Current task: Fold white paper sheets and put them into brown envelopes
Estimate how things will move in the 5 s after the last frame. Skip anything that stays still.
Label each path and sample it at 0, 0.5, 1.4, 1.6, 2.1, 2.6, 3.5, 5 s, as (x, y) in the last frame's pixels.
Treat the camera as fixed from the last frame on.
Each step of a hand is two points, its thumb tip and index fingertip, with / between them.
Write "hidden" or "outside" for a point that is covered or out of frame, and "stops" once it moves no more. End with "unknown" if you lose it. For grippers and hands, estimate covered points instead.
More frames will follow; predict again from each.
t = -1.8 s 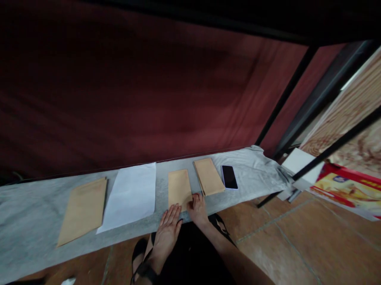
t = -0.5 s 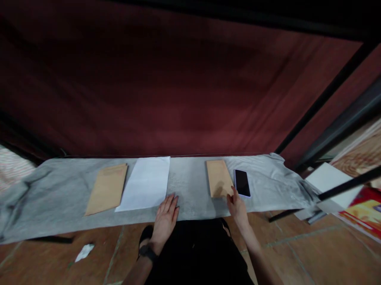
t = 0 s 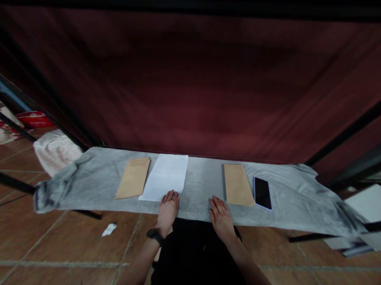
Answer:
white paper sheet: (166, 177) (168, 178) (202, 193) (202, 193) (203, 192) (202, 191) stops
left hand: (177, 199)/(178, 195) (178, 196)/(180, 194) (182, 190)/(178, 182) (182, 189)/(178, 181) (178, 191)/(176, 180) (181, 190)/(178, 182) (196, 218)/(200, 202) (212, 184)/(212, 176)
right hand: (212, 211)/(209, 200) (212, 212)/(210, 201) (218, 200)/(218, 202) (218, 200)/(218, 201) (220, 198)/(219, 199) (218, 198)/(218, 192) (214, 201)/(214, 190) (208, 196)/(209, 185)

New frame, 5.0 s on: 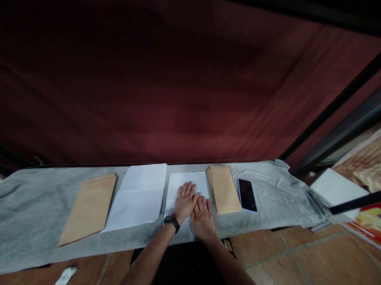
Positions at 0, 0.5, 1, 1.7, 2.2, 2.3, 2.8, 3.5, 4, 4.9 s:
white paper sheet: (187, 202) (187, 202) (187, 202) (187, 202) (189, 203) (189, 204) (192, 215) (192, 221) (187, 211) (187, 209)
left hand: (196, 195)/(195, 186) (188, 185)/(187, 177) unknown
right hand: (193, 211)/(193, 197) (194, 204)/(194, 193) (193, 178)/(197, 171) (199, 224)/(200, 209) (214, 236)/(203, 221) (214, 236)/(203, 224) (220, 247)/(208, 238) (218, 244)/(209, 240) (211, 221)/(211, 216) (207, 212)/(208, 201)

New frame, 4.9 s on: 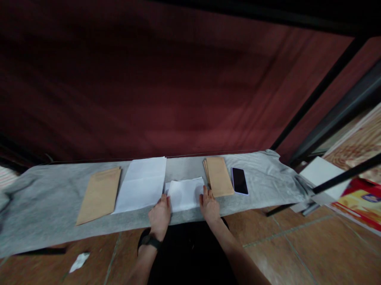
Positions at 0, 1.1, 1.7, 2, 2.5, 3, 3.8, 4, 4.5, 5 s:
white paper sheet: (185, 195) (188, 205) (187, 198) (187, 199) (187, 196) (186, 197) (186, 191) stops
left hand: (168, 200)/(166, 200) (170, 203)/(164, 197) (171, 201)/(172, 195) (170, 215)/(169, 206) (176, 230)/(182, 212) (164, 225)/(179, 215) (169, 208)/(170, 207) (168, 207)/(168, 206) (166, 199)/(165, 203) (167, 196)/(164, 197)
right hand: (203, 196)/(204, 187) (205, 189)/(204, 180) (194, 219)/(192, 202) (210, 224)/(197, 210) (211, 218)/(200, 211) (209, 216)/(200, 211) (206, 199)/(205, 198) (205, 197)/(205, 197) (204, 194)/(205, 198) (203, 192)/(206, 185)

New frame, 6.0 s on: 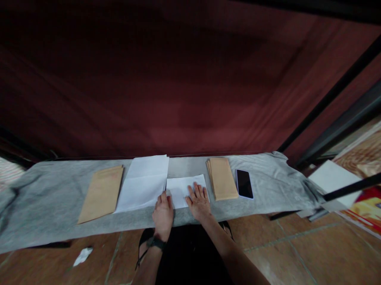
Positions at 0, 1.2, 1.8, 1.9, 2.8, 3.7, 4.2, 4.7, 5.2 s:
white paper sheet: (186, 192) (187, 192) (188, 191) (188, 192) (187, 192) (187, 192) (192, 199) (191, 188) (190, 193)
left hand: (169, 200)/(165, 194) (191, 203)/(191, 193) (186, 188)/(184, 179) (185, 187)/(182, 177) (183, 205)/(180, 194) (175, 200)/(170, 193) (180, 195)/(181, 189) (180, 200)/(180, 195) (178, 204)/(175, 195)

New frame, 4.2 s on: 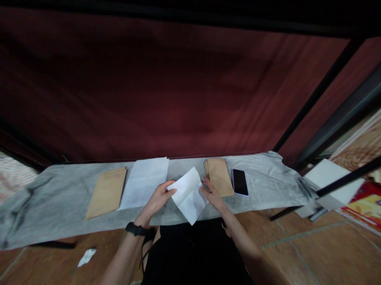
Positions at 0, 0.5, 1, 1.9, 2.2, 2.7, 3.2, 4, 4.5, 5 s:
white paper sheet: (189, 195) (189, 186) (188, 191) (188, 191) (188, 191) (187, 191) (187, 194) (187, 194) (186, 195) (188, 192)
left hand: (177, 190)/(178, 185) (179, 197)/(178, 193) (176, 201)/(174, 193) (187, 187)/(184, 179) (188, 206)/(185, 193) (185, 208)/(181, 196) (176, 204)/(176, 194) (171, 213)/(178, 204) (168, 217)/(180, 210) (172, 212)/(181, 206)
right hand: (201, 189)/(202, 180) (201, 184)/(199, 184) (192, 204)/(190, 193) (192, 204)/(190, 192) (192, 204)/(190, 192) (190, 211)/(190, 195) (192, 220)/(190, 198) (204, 210)/(194, 204) (205, 209)/(195, 205) (203, 206)/(195, 201)

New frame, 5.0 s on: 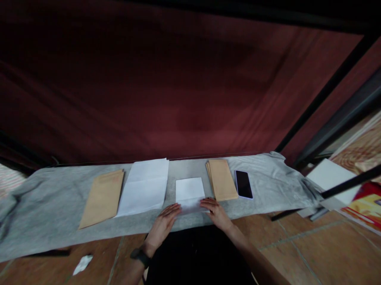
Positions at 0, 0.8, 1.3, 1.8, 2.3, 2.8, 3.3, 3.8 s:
left hand: (175, 218)/(184, 211) (173, 218)/(183, 212) (171, 220)/(184, 209) (170, 219)/(184, 207) (175, 215)/(184, 208) (177, 203)/(178, 206) (177, 193)/(175, 194) (177, 190)/(174, 192)
right hand: (207, 211)/(198, 206) (209, 204)/(200, 201) (188, 195)/(185, 187) (195, 198)/(192, 189) (208, 214)/(202, 209) (204, 198)/(204, 201) (201, 189)/(202, 187) (199, 188)/(198, 181)

